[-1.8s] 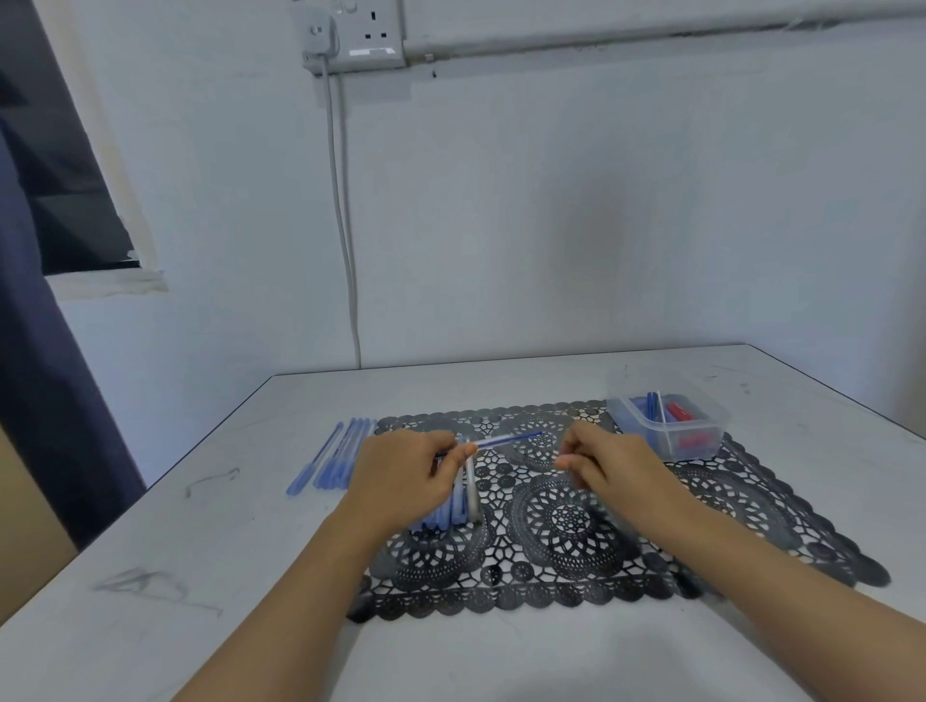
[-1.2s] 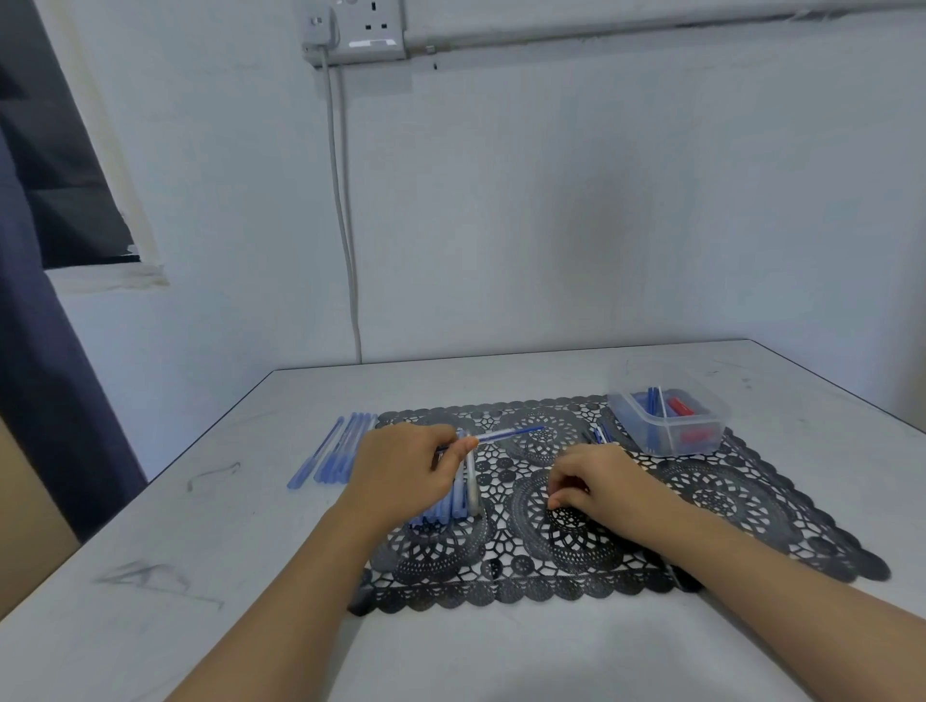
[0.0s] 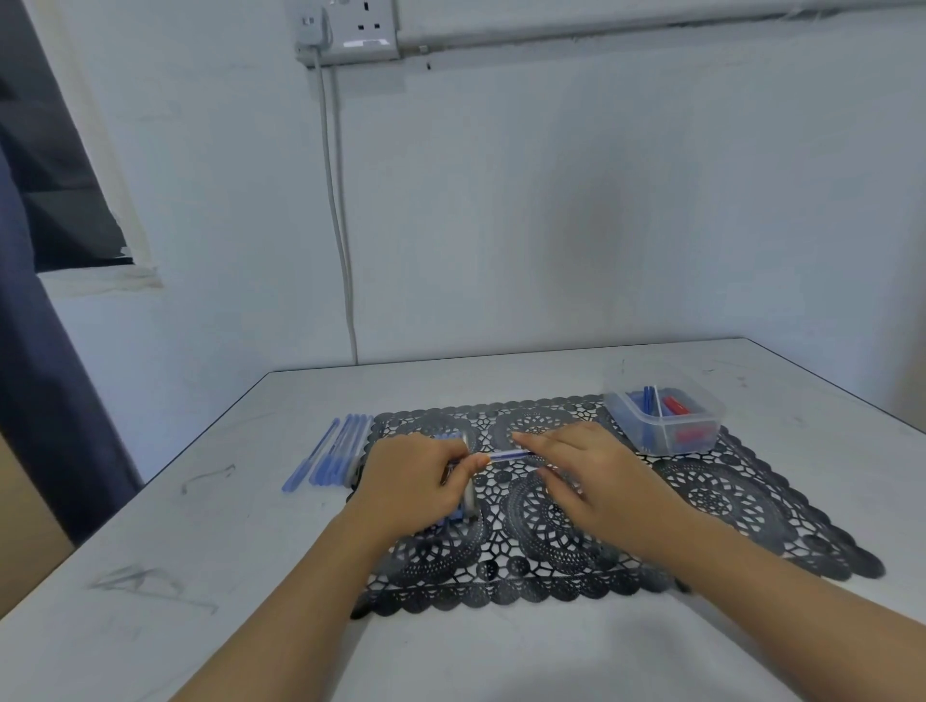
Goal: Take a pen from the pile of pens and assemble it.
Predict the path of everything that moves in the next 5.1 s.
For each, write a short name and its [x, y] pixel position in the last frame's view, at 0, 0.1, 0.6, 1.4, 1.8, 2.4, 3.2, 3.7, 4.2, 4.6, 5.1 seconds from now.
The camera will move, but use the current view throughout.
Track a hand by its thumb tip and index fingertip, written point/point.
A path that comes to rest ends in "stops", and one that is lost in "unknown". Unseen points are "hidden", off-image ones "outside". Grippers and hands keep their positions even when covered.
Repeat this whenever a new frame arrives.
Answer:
blue ink refill: [512, 454] [516, 454] [542, 452] [611, 473] [597, 480] [609, 470] [616, 471] [616, 471] [616, 471] [616, 471] hidden
blue ink refill: hidden hidden hidden hidden hidden hidden hidden hidden [598, 373] [566, 427] [529, 437]
right hand: [543, 475]/[515, 435] [542, 467]/[519, 440] [561, 454]/[537, 443] [601, 454]/[585, 455] [589, 456]/[567, 453] [608, 426]/[582, 419] [651, 406]/[658, 403] [650, 399]/[658, 403] [597, 380]/[587, 371] [572, 425]/[558, 412] [602, 453]/[534, 420]

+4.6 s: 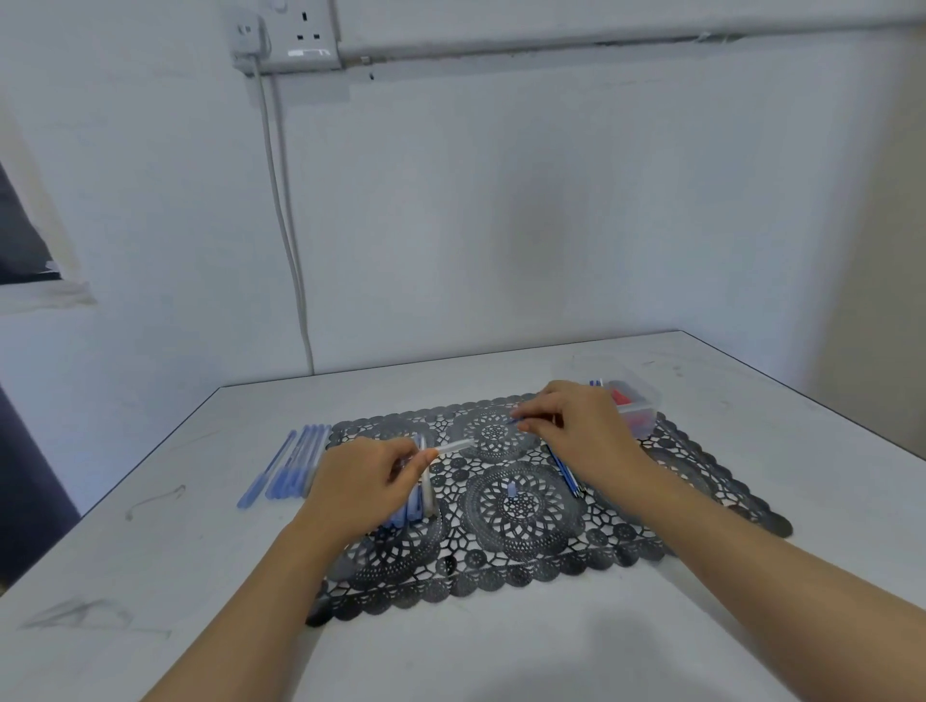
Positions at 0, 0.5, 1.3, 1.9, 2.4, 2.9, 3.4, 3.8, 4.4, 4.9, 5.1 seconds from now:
clear blue pen barrel: [441, 449] [439, 447] [448, 452] [449, 451] [452, 450] [458, 448] [467, 455] [447, 441] [455, 446] [466, 453] [467, 454]
small blue pen tip: [512, 489] [512, 489] [512, 489] [512, 489] [512, 489] [512, 489] [512, 489] [512, 487] [506, 471] [503, 446] [501, 445]
blue ink refill: [517, 423] [483, 435] [484, 442] [507, 436] [491, 439] [479, 444] [483, 451] [463, 435] [472, 441] [481, 450] [481, 451]
left hand: [434, 453]/[406, 481] [432, 448]/[405, 478] [440, 452]/[411, 485] [443, 451]/[412, 483] [445, 450]/[414, 483] [451, 447]/[428, 473] [460, 454]/[436, 482] [441, 439]/[413, 474] [447, 446]/[425, 472] [458, 452]/[435, 479] [462, 454]/[439, 479]
right hand: [522, 421]/[509, 410] [552, 446]/[486, 418] [542, 453]/[480, 427] [511, 437]/[531, 425] [536, 441]/[512, 425] [518, 437]/[493, 428] [508, 444]/[495, 428] [511, 464]/[490, 461] [506, 466]/[489, 461] [502, 451]/[497, 431] [502, 453]/[495, 433]

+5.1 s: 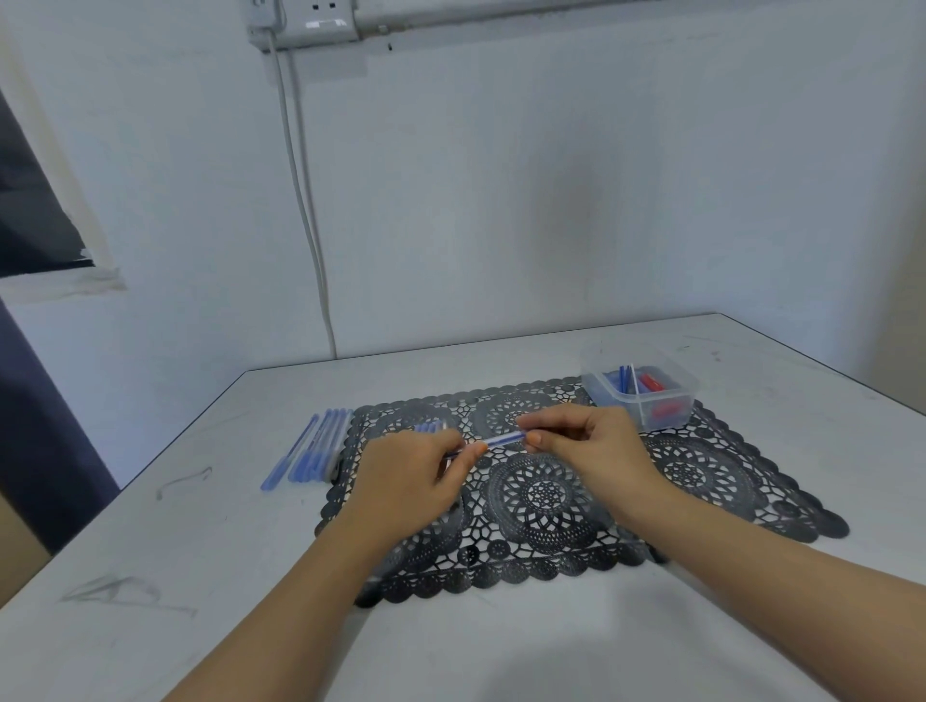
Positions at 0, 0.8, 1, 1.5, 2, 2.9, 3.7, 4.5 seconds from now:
clear blue pen barrel: [489, 441] [487, 443] [487, 440] [490, 446] [489, 445] [306, 405] [277, 448] [272, 454]
blue ink refill: [503, 439] [503, 440] [503, 437] [507, 444] [505, 443] [318, 391] hidden hidden
left hand: [484, 441]/[460, 467] [479, 439]/[462, 468] [476, 436]/[461, 466] [486, 439]/[464, 469] [487, 438]/[462, 465] [304, 426]/[309, 413] [274, 465]/[272, 468] [269, 461]/[285, 455]
right hand: [526, 440]/[518, 420] [527, 421]/[534, 462] [528, 420]/[528, 448] [526, 422]/[535, 463] [527, 423]/[535, 460] [474, 521]/[470, 455] [470, 525]/[465, 460] [445, 430]/[451, 428]

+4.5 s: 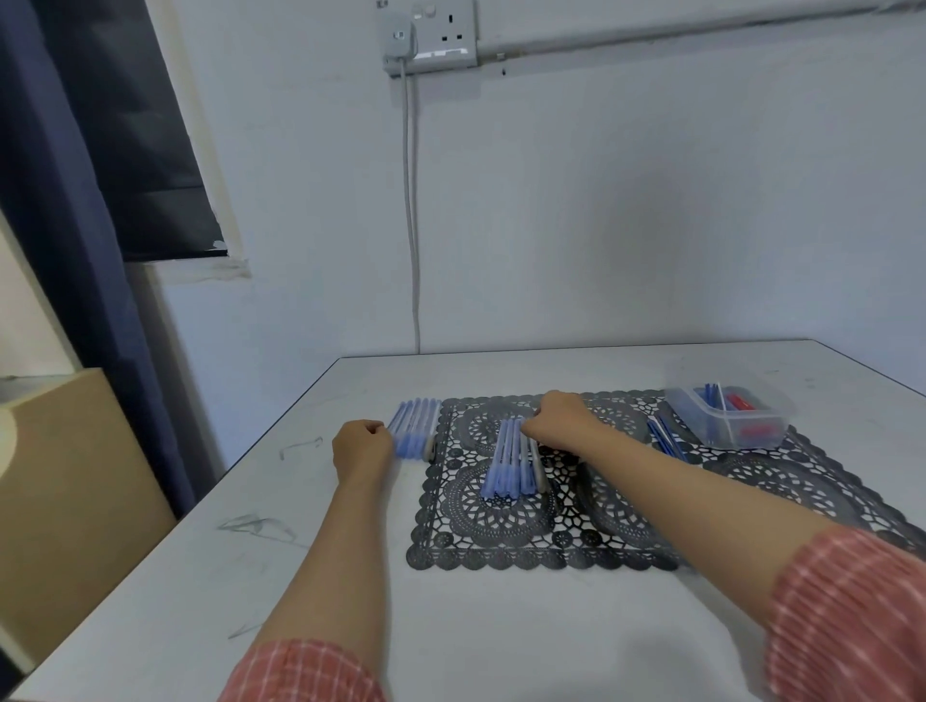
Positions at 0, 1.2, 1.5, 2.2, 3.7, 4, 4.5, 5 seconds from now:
clear pen barrel with grey end: [535, 457] [573, 420] [568, 414] [583, 435] [584, 453] [581, 451] [582, 446] [582, 441]
left hand: [374, 438]/[389, 434] [575, 430]/[569, 413] [551, 418]/[555, 408] [583, 431]/[561, 446] [575, 445]/[552, 467] [572, 441]/[550, 464] [578, 438]/[549, 459] [577, 435]/[549, 455]
right hand: [535, 427]/[544, 425] [597, 396]/[604, 385] [607, 415]/[600, 405] [610, 437]/[609, 432] [613, 460]/[598, 432] [608, 441]/[598, 454] [610, 445]/[599, 435] [615, 464]/[599, 455]

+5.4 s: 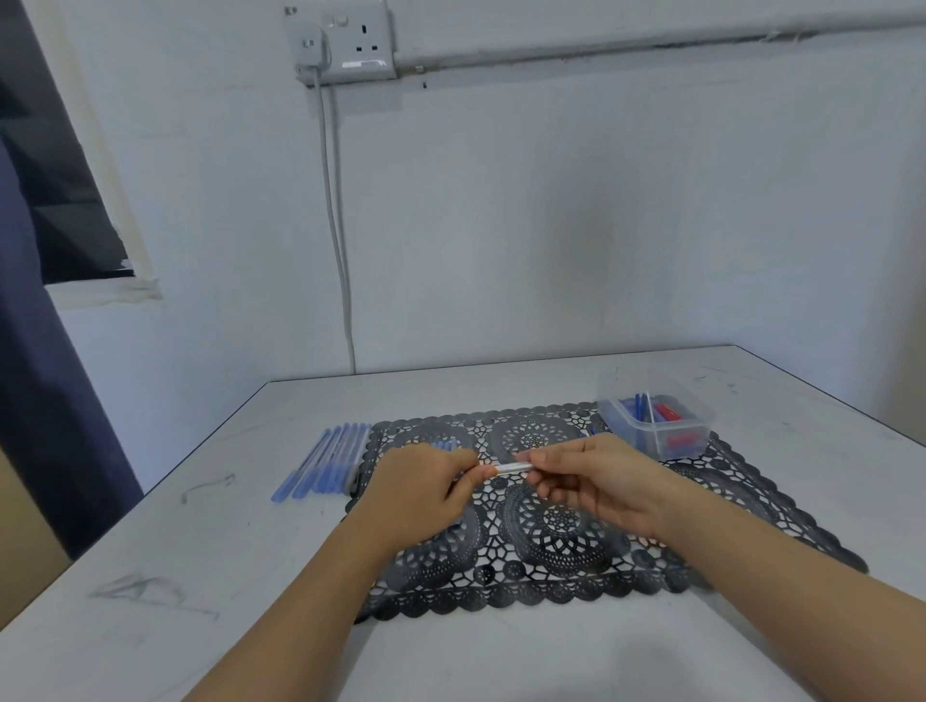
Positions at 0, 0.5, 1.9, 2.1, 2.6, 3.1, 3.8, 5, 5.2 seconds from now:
clear pen barrel with grey end: [499, 468] [494, 479] [470, 449] [472, 449] [472, 449] [484, 456] [493, 460] [470, 447] [470, 446]
small grey pen tip: hidden [546, 476] [552, 444] [550, 459] [545, 493] [554, 496] stops
white ink refill: hidden [520, 478] [504, 439] [505, 438] [506, 440] [532, 444] [534, 448] [593, 435] [601, 460]
left hand: [495, 463]/[470, 480] [488, 469]/[462, 492] [462, 443]/[433, 479] [463, 443]/[433, 479] [465, 444]/[438, 478] [478, 450]/[447, 484] [486, 456]/[460, 484] [461, 443]/[436, 477] [464, 441]/[435, 476]
right hand: [534, 466]/[517, 466] [544, 473]/[523, 476] [552, 436]/[545, 439] [539, 472]/[537, 475] [541, 493]/[526, 480] [548, 445]/[528, 418] [548, 450]/[543, 431] [571, 375]/[564, 374] [555, 398]/[555, 397]

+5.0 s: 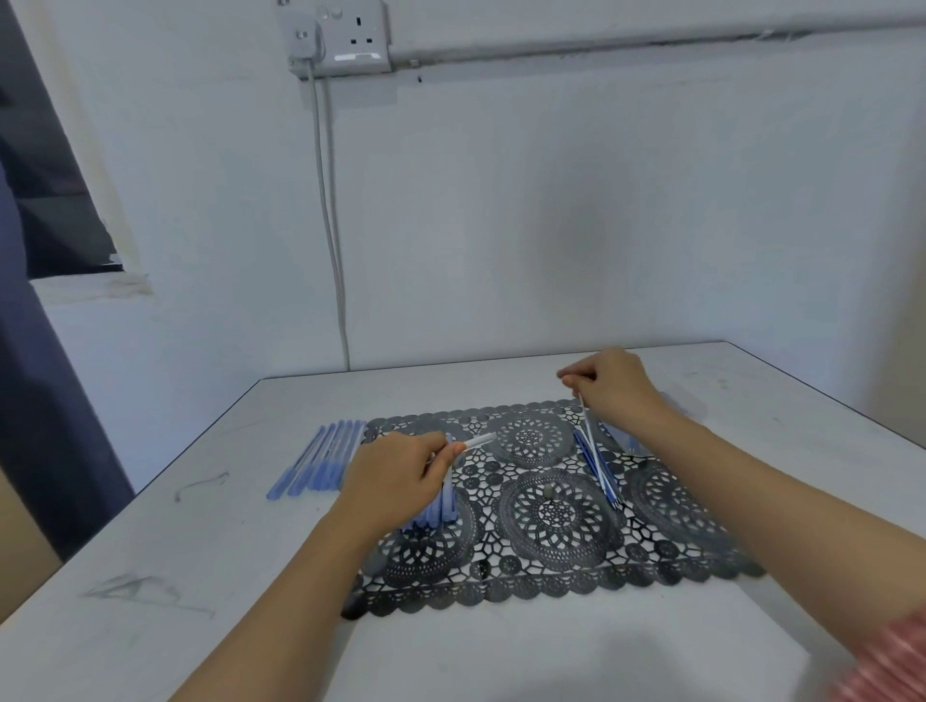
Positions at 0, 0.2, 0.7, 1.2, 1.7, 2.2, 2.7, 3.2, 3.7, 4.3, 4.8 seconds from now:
clear pen barrel with grey end: [467, 443] [467, 442] [465, 439] [464, 440] [463, 438] [466, 439] [467, 442] [468, 441] [463, 438] [468, 445] [486, 456]
white ink refill: [589, 431] [596, 455] [598, 479] [601, 485] [591, 467] [591, 467] [591, 467] [591, 467] hidden hidden hidden
blue ink refill: hidden hidden hidden hidden hidden hidden hidden [614, 348] [539, 431] [516, 435] [526, 447]
left hand: [458, 439]/[433, 473] [461, 437]/[433, 472] [459, 439]/[432, 470] [457, 435]/[432, 469] [459, 435]/[439, 465] [456, 439]/[438, 462] [457, 443]/[437, 467] [464, 438]/[436, 469] [455, 438]/[432, 466] [463, 446]/[431, 476] [477, 455]/[447, 485]
right hand: [566, 372]/[560, 370] [550, 394]/[551, 393] [557, 416]/[560, 415] [567, 419]/[564, 420] [586, 371]/[578, 374] [640, 391]/[636, 391] [624, 397]/[637, 398] [618, 353]/[603, 345] [542, 432]/[541, 422] [581, 477]/[516, 418] [587, 476]/[520, 420]

